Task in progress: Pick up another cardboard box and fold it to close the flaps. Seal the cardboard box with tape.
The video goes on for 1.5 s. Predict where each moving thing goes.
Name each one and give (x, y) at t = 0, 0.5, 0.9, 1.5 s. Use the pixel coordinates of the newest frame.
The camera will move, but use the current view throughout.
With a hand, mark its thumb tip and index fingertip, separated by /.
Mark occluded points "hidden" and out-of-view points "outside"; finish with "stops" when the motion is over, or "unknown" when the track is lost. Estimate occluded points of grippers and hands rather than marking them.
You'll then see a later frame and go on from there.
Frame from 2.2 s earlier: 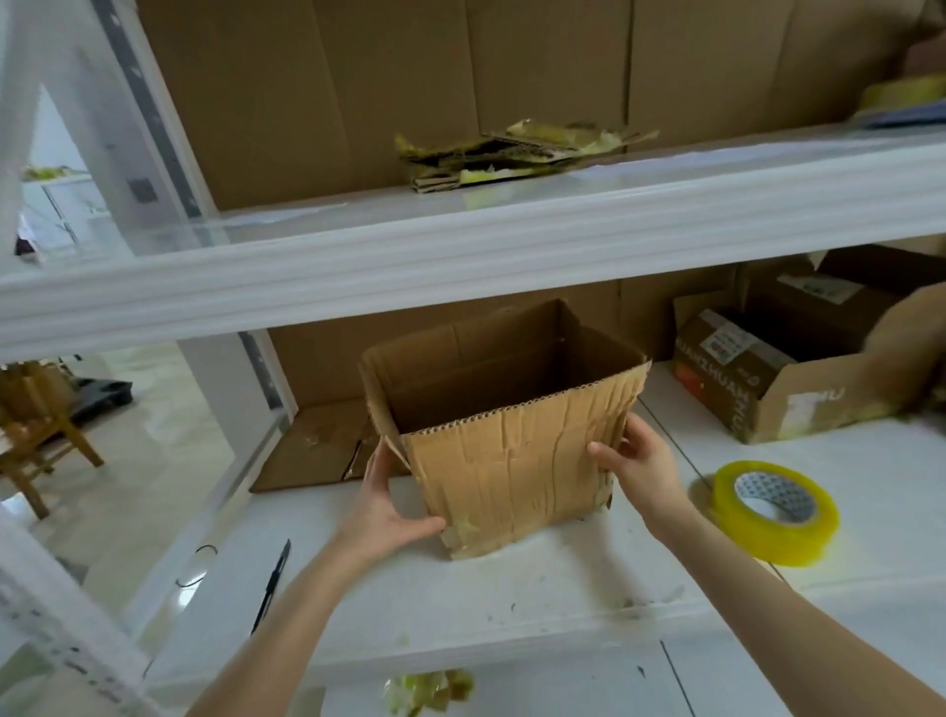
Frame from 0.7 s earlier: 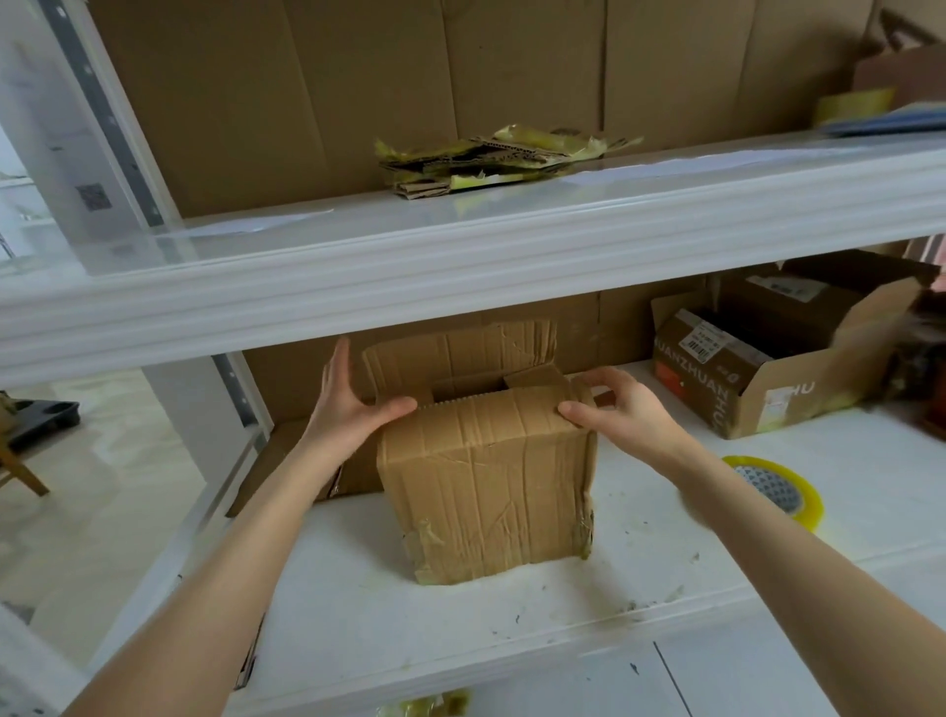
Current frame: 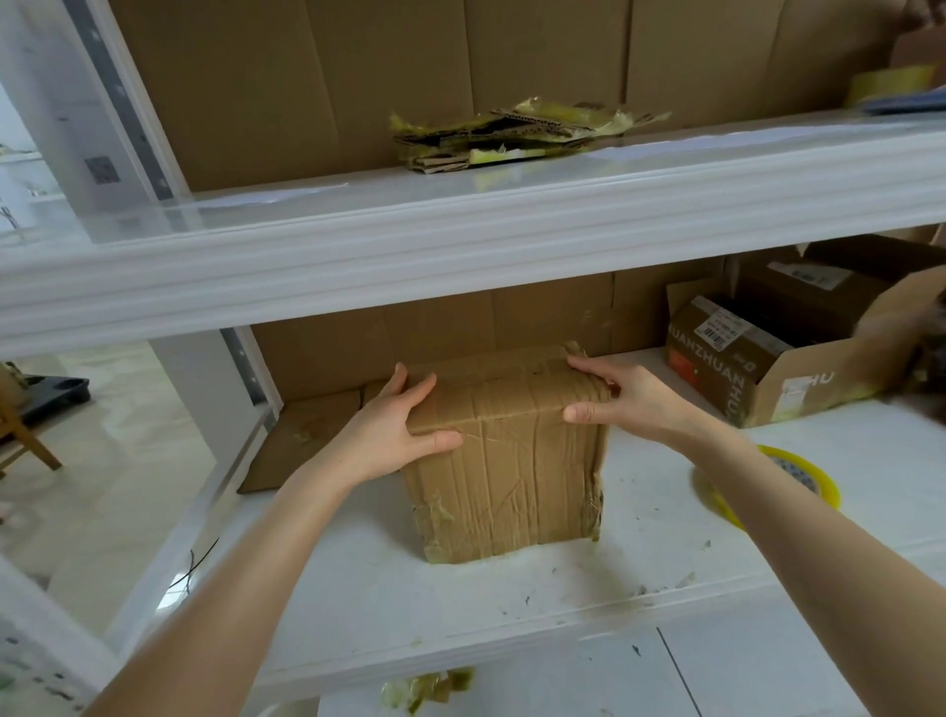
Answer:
plain brown cardboard box: (506, 451) (520, 450) stops
left hand: (464, 438)/(438, 372) (479, 433)/(453, 369) (511, 419)/(484, 347) (534, 414)/(518, 356)
right hand: (559, 411)/(564, 358) (564, 417)/(572, 353) (557, 413)/(572, 348) (766, 498)/(752, 486)

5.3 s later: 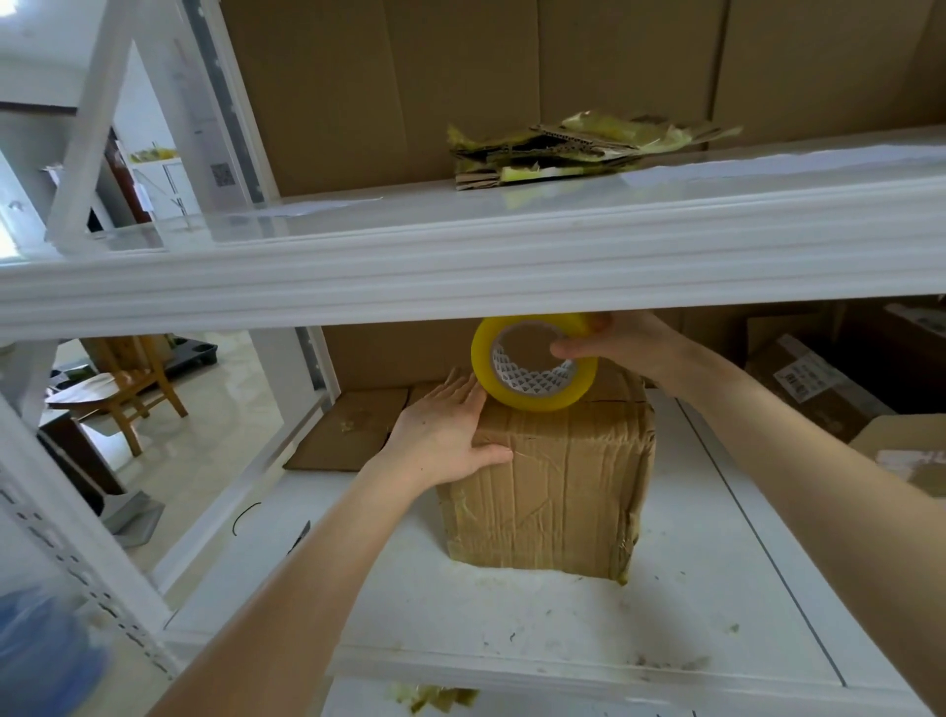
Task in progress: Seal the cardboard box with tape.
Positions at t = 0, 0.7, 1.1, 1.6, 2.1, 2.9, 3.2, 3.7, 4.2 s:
plain brown cardboard box: (544, 480) (544, 484) (553, 489) (555, 489) (553, 487) (555, 491) (558, 490) (525, 445) (525, 449)
yellow packing tape roll: (534, 358) (596, 360) (587, 362) (596, 363) (699, 368) (705, 368) (763, 415) (754, 474) (752, 469)
left hand: (515, 443)/(490, 364) (515, 450)/(500, 372) (563, 451)/(533, 374) (562, 450)/(536, 373) (610, 464)/(567, 363) (635, 457)/(602, 371) (631, 457)/(616, 378) (686, 448)/(651, 378) (673, 459)/(666, 393)
right hand: (546, 351)/(550, 299) (594, 336)/(609, 281) (594, 359)/(603, 308) (614, 360)/(620, 321) (688, 357)/(707, 310) (705, 344)/(714, 312) (756, 389)/(747, 348) (746, 409)/(718, 409) (760, 412)/(734, 415)

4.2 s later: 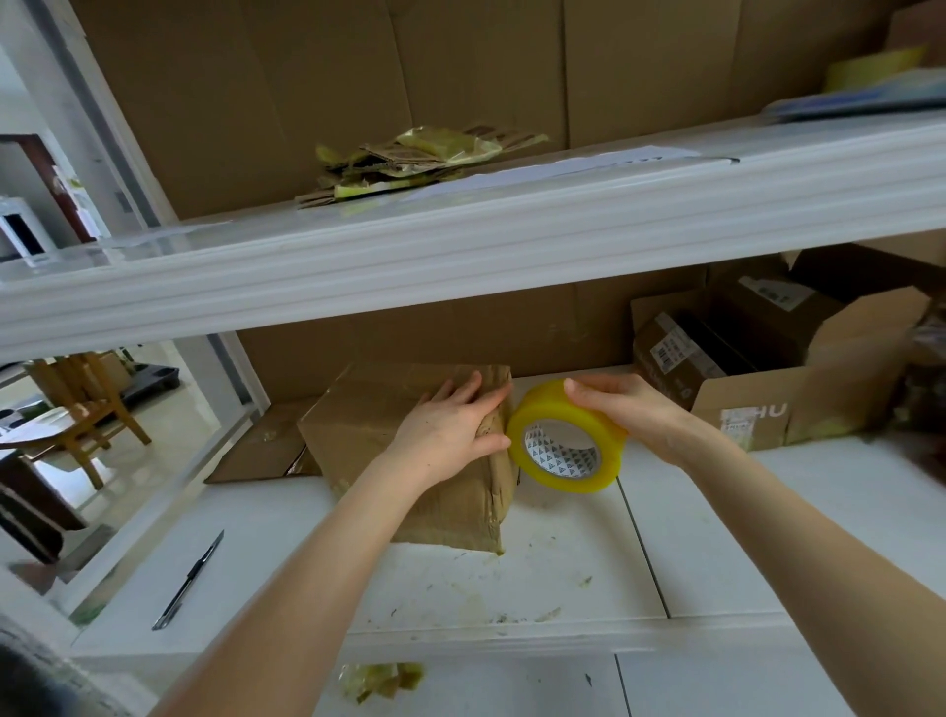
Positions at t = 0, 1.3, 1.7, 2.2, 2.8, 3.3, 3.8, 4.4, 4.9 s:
yellow packing tape roll: (565, 438) (566, 475) (561, 479) (587, 470) (602, 455) (617, 472) (686, 487) (682, 478) (689, 509)
black and silver pen: (189, 579) (177, 601) (227, 549) (521, 398) (531, 406) (539, 436) (602, 495) (572, 528) (572, 528)
left hand: (511, 436)/(510, 378) (239, 542)/(230, 522) (198, 568)/(207, 556) (478, 425)/(498, 379) (505, 424)/(522, 400) (512, 451)/(530, 435) (600, 446)/(607, 435) (647, 434)/(647, 440) (456, 363)/(464, 364)
right hand: (560, 387)/(557, 392) (535, 416)/(534, 419) (532, 419)/(528, 425) (548, 404)/(556, 413) (566, 396)/(565, 404) (596, 406)/(590, 416) (670, 418)/(668, 419) (666, 439)/(678, 409) (598, 440)/(596, 427)

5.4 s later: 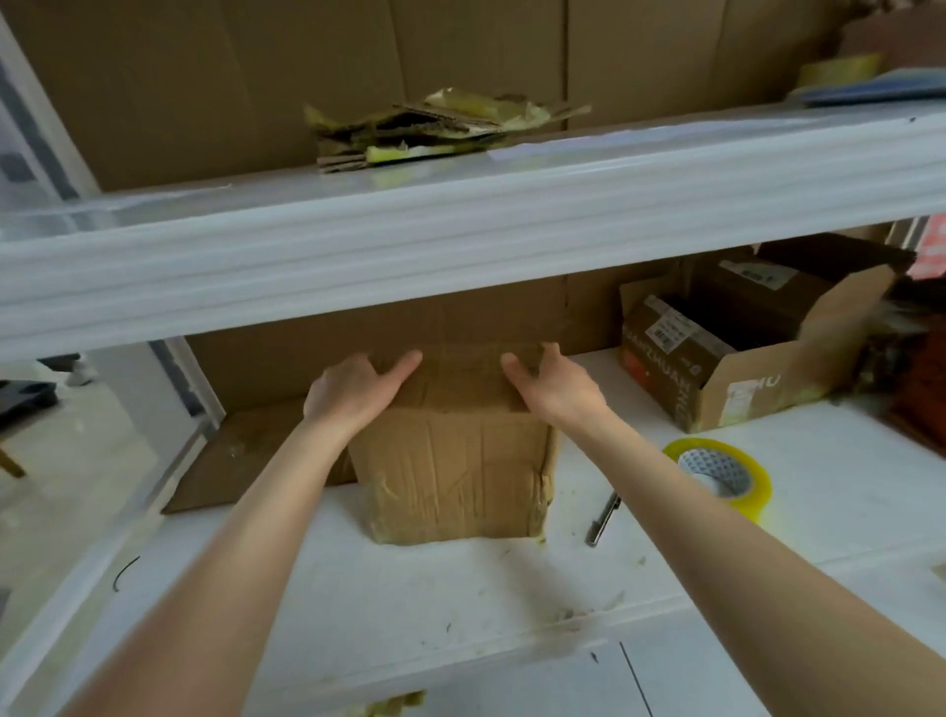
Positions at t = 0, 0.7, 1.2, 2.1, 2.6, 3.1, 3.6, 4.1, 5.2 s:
plain brown cardboard box: (455, 441) (460, 442) (487, 384) (504, 428) (510, 428) (496, 422) stops
yellow packing tape roll: (715, 478) (715, 478) (715, 478) (715, 478) (711, 477) (683, 422) (692, 476) (686, 456) (691, 475)
left hand: (421, 353)/(384, 379) (354, 372)/(356, 387) (424, 305)/(360, 303) (516, 422)/(509, 378) (534, 430)/(535, 361) (658, 393)/(623, 330) (611, 411)/(618, 429) (524, 403)/(536, 417) (430, 386)/(444, 399)
right hand: (500, 351)/(552, 338) (534, 359)/(534, 376) (552, 348)/(566, 342) (523, 405)/(526, 369) (686, 501)/(697, 484) (680, 424)/(678, 415) (693, 449)/(674, 458) (686, 438)/(662, 443) (682, 459)/(639, 433)

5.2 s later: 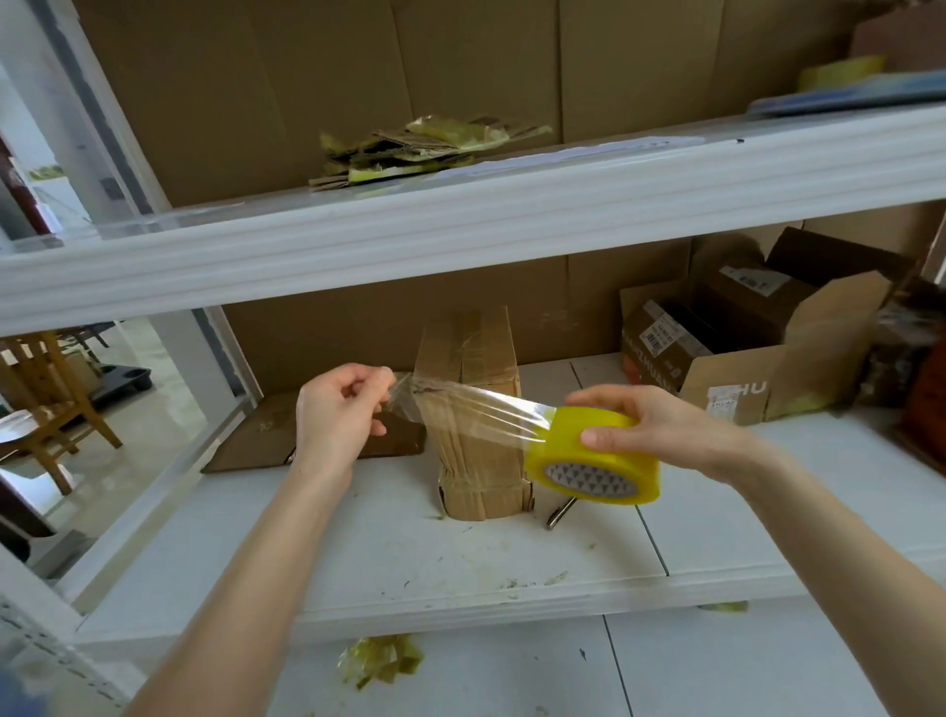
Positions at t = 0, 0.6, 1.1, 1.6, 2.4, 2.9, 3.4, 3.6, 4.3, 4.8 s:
plain brown cardboard box: (473, 415) (473, 415) (473, 415) (473, 415) (473, 415) (464, 411) (464, 408) (464, 407) (479, 376) (479, 376)
yellow packing tape roll: (593, 455) (601, 404) (577, 382) (537, 382) (533, 404) (540, 431) (544, 425) (574, 396) (601, 397) (608, 401)
black and silver pen: (563, 512) (563, 512) (563, 512) (563, 512) (563, 512) (563, 512) (563, 512) (563, 512) (563, 512) (576, 495)
left hand: (381, 368)/(391, 379) (368, 381)/(376, 384) (378, 384)/(380, 381) (410, 378)/(421, 382) (396, 359)/(408, 346) (500, 374)/(508, 351) (497, 369)/(506, 353) (495, 367)/(503, 353) (541, 431)/(550, 423) (554, 505)/(549, 506)
right hand: (574, 438)/(558, 418) (573, 386)/(576, 381) (566, 359)/(570, 361) (534, 369)/(535, 369) (516, 376)/(516, 381) (518, 407)/(527, 389) (536, 422)/(540, 394) (559, 392)/(557, 364) (564, 349)/(571, 354) (568, 359)/(571, 365)

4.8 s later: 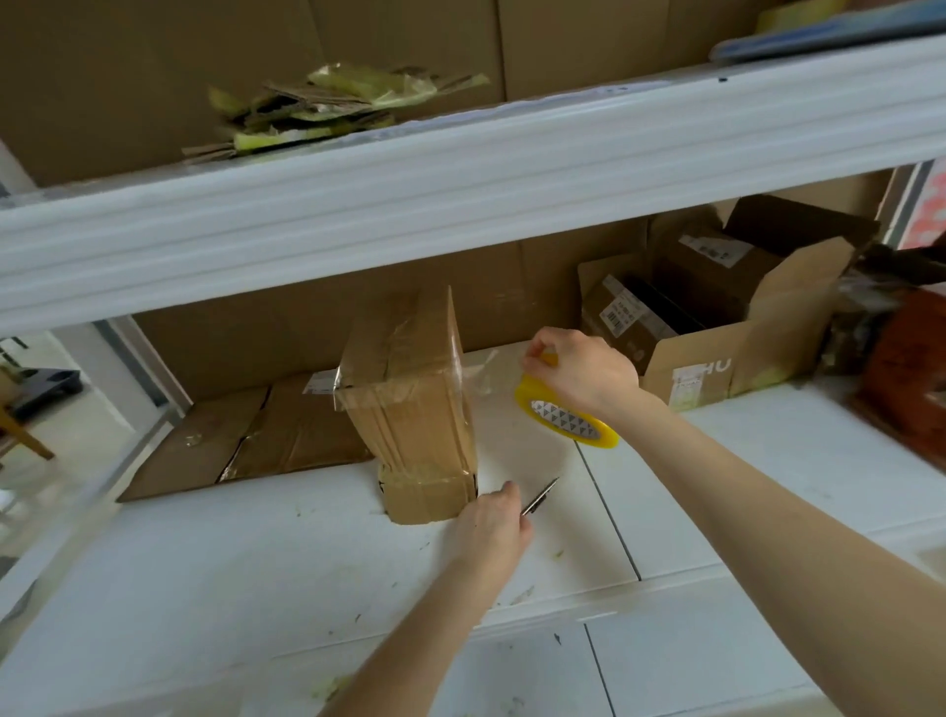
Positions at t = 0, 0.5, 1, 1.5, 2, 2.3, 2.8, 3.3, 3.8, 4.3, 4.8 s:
yellow packing tape roll: (566, 411) (563, 429) (565, 430) (553, 433) (568, 436) (566, 427) (581, 450) (606, 445) (575, 450) (557, 449) (571, 444)
black and silver pen: (538, 500) (457, 417) (478, 389) (476, 386) (498, 381) (492, 396) (487, 438) (527, 462) (528, 505) (326, 534) (312, 530)
left hand: (515, 511)/(510, 514) (425, 442)/(447, 462) (452, 407)/(461, 383) (439, 405)/(456, 382) (464, 395)/(480, 379) (456, 414)/(466, 387) (465, 453)/(470, 442) (506, 482)/(513, 461) (511, 526)/(505, 518) (305, 566)/(307, 560) (499, 360)/(493, 320)
right hand: (521, 352)/(526, 358) (517, 366)/(521, 373) (529, 360)/(528, 368) (516, 365)/(513, 374) (530, 370)/(524, 376) (539, 371)/(533, 379) (553, 379)/(548, 380) (578, 382)/(580, 386) (548, 384)/(548, 392) (534, 386)/(533, 388) (538, 378)/(541, 386)

